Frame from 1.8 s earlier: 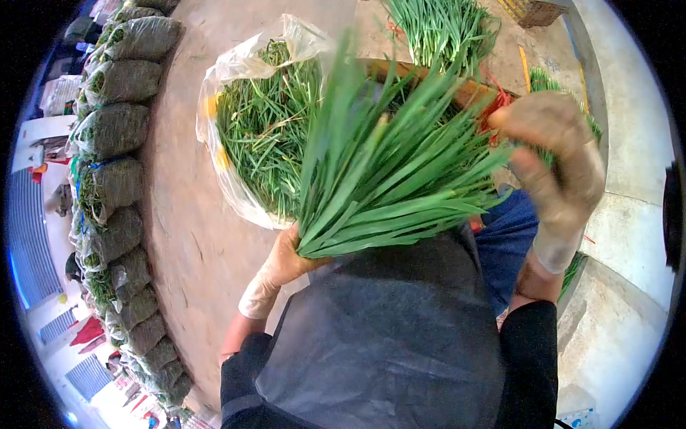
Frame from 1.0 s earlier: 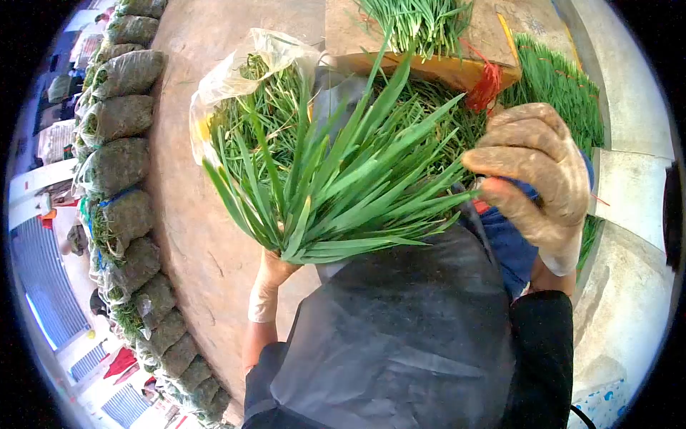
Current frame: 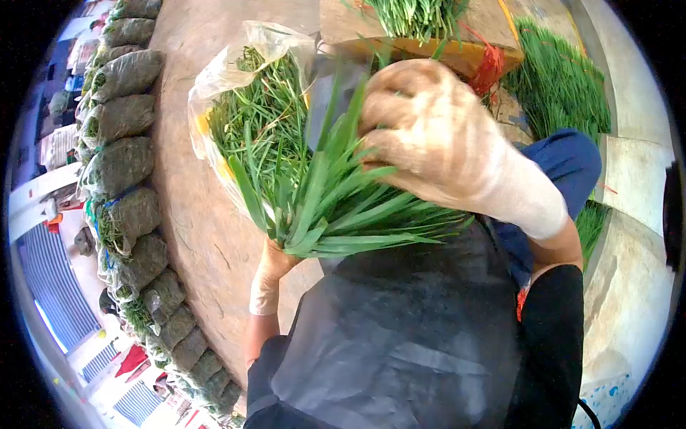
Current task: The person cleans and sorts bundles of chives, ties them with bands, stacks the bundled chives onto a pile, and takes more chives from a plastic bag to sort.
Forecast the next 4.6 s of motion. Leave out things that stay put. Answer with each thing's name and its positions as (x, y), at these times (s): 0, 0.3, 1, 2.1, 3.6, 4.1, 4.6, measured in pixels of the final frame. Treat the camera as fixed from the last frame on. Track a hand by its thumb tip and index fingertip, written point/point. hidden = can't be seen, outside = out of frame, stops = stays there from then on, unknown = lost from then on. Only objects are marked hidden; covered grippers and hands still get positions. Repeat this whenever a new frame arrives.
bunch of green chives: (327, 198) (328, 179) (317, 174) (325, 170) (280, 117) (373, 78) (337, 100)
left hand: (316, 244)/(305, 214) (321, 246)/(313, 220) (320, 245)/(315, 223) (327, 252)/(321, 222) (384, 150)/(336, 82) (408, 110)/(396, 87) (360, 120)/(349, 99)
right hand: (376, 169)/(365, 137) (464, 110)/(464, 75) (381, 197)/(375, 156) (329, 84)/(303, 53) (372, 140)/(357, 86) (386, 128)/(384, 76) (405, 356)/outside

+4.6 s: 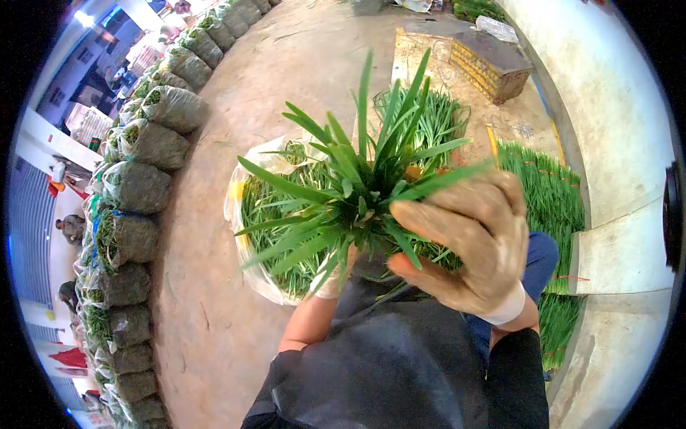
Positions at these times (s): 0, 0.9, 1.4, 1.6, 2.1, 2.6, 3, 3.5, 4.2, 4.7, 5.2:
bunch of green chives: (359, 204) (347, 208) (329, 223) (332, 221) (314, 201) (328, 211) (325, 203) (322, 211) (337, 229) (337, 231) (323, 222)
left hand: (371, 221)/(367, 205) (339, 203)/(333, 178) (345, 223)/(343, 193) (338, 222)/(335, 190) (302, 226)/(306, 211) (301, 212)/(291, 194) (286, 198)/(270, 176) (284, 204)/(273, 181) (300, 212)/(297, 190) (305, 212)/(297, 191) (285, 214)/(279, 193)
right hand: (404, 257)/(404, 220) (441, 248)/(441, 214) (340, 224)/(331, 202) (352, 232)/(360, 219) (420, 254)/(419, 220) (364, 297)/(375, 280) (444, 249)/(449, 236) (432, 254)/(437, 238) (384, 249)/(398, 224) (373, 243)/(377, 227) (429, 248)/(432, 227)

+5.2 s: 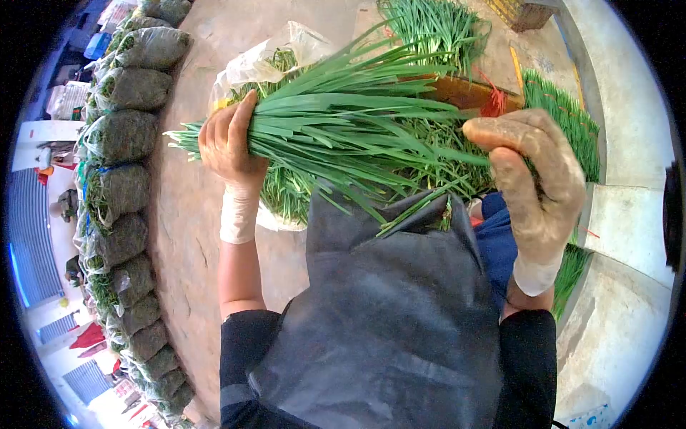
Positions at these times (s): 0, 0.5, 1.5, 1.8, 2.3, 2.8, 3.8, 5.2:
bunch of green chives: (316, 127) (309, 119) (304, 92) (315, 90) (273, 129) (286, 131) (262, 158) (345, 197)
left hand: (265, 121)/(254, 93) (259, 123)/(253, 93) (264, 107)/(256, 79) (266, 105)/(257, 78) (240, 145)/(220, 128) (283, 139)/(279, 116) (252, 136)/(261, 120) (291, 143)/(294, 117)
right hand: (485, 163)/(483, 132) (441, 135)/(446, 107) (422, 158)/(430, 134) (368, 146)/(388, 116) (393, 190)/(388, 169) (535, 149)/(522, 120) (431, 57)/outside (491, 205)/(498, 157)

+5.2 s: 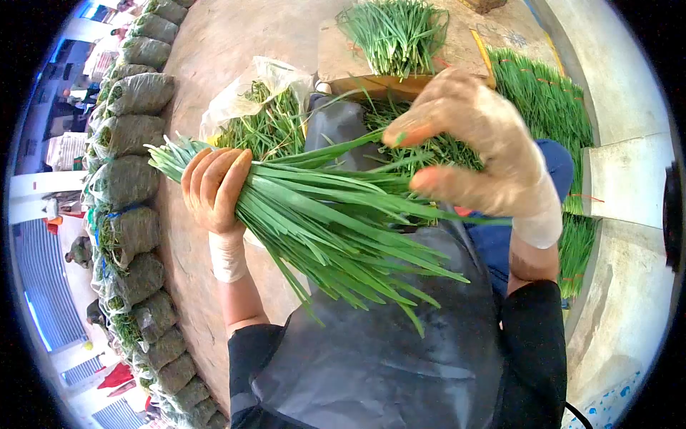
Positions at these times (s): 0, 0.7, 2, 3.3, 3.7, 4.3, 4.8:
bunch of green chives: (305, 209) (315, 67) (394, 28) (430, 20) (412, 29) (411, 34) (394, 33)
left hand: (254, 171)/(249, 150) (362, 85)/(345, 68) (376, 28)/(356, 32) (387, 28)/(368, 26) (418, 38)/(377, 18) (417, 33)/(379, 16) (347, 48)/(340, 49)
right hand: (414, 190)/(413, 143) (351, 153)/(379, 77) (398, 36)/(433, 32) (420, 23)/(430, 21) (404, 49)/(415, 41) (435, 41)/(435, 44) (443, 37)/(434, 39)

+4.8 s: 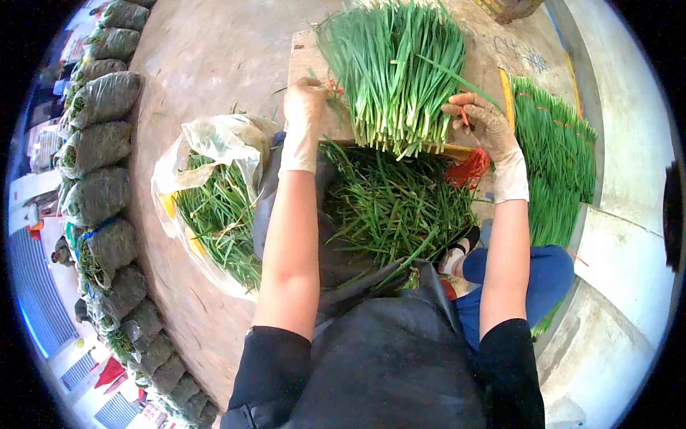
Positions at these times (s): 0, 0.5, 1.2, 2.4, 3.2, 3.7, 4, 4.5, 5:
red tying band: (463, 114) (456, 91) (454, 91) (422, 95) (421, 95) (419, 99) (419, 100) (420, 95) (428, 95)
single chive stalk: hidden hidden hidden (410, 53) (373, 150) (342, 167) (350, 173) (367, 129) (384, 84)
left hand: (326, 85)/(316, 83) (298, 100)/(288, 92) (289, 81)/(280, 82) (397, 44)/(403, 49) (351, 88)/(353, 96) (347, 130)/(329, 145) (343, 206)/(330, 193) outside (377, 69)/(394, 63)
right hand: (469, 105)/(454, 99) (454, 97)/(452, 91) (454, 96)/(449, 91) (430, 101)/(410, 68) (428, 100)/(412, 54) (429, 105)/(397, 80) (422, 102)/(395, 79) (430, 99)/(411, 66) (428, 101)/(408, 75)

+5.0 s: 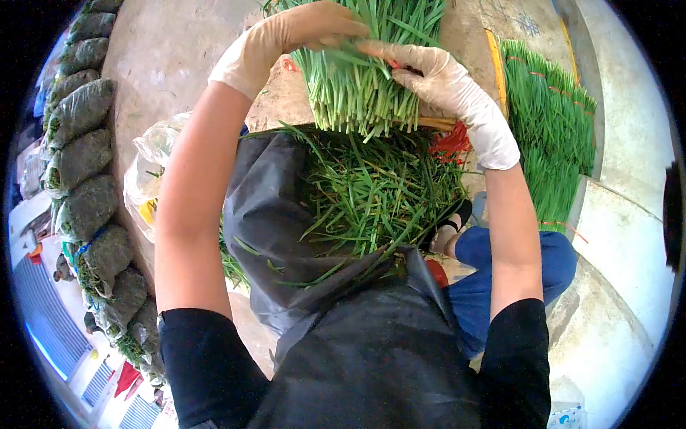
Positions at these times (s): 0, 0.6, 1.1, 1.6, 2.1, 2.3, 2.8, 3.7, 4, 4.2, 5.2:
red tying band: (393, 64) (395, 68) (404, 67) (401, 66) (398, 65) (399, 63) (397, 59) (401, 56) (406, 57) (409, 58) (423, 62)
left hand: (334, 40)/(356, 31) (350, 170)/(348, 146) (350, 96)/(350, 73) (364, 82)/(349, 76) (363, 70)/(352, 75) (361, 87)/(351, 93) (355, 75)/(349, 75) (377, 80)/(358, 81) (358, 62)/(349, 68) (361, 44)/(340, 42) (280, 70)/(274, 79)
right hand: (394, 71)/(365, 42) (393, 81)/(363, 59) (402, 78)/(386, 62) (399, 76)/(382, 62) (397, 77)/(378, 56) (396, 74)/(378, 50) (394, 71)/(389, 31) (397, 71)/(392, 37) (396, 76)/(375, 57) (394, 71)/(376, 54) (414, 64)/(428, 32)

